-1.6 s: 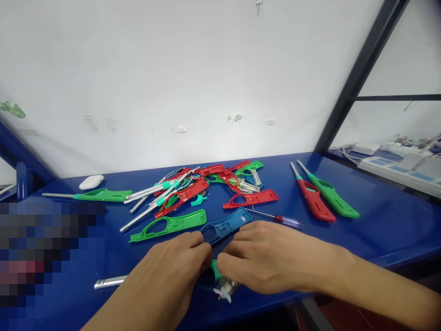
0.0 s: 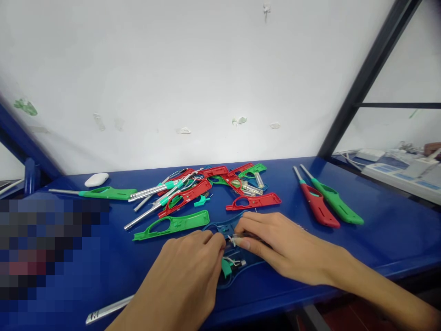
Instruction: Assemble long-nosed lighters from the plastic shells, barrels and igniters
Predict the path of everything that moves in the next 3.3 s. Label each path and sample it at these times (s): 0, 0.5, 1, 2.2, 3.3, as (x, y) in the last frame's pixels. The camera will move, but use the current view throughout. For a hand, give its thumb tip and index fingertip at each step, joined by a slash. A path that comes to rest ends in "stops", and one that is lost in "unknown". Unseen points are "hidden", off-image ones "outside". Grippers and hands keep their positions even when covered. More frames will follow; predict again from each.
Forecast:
left hand: (211, 248)/(220, 263) (212, 247)/(221, 260) (212, 248)/(220, 261) (219, 245)/(223, 262) (224, 248)/(229, 259)
right hand: (235, 239)/(243, 249) (236, 239)/(246, 251) (236, 241)/(241, 248) (238, 245)/(233, 243) (237, 235)/(259, 257)

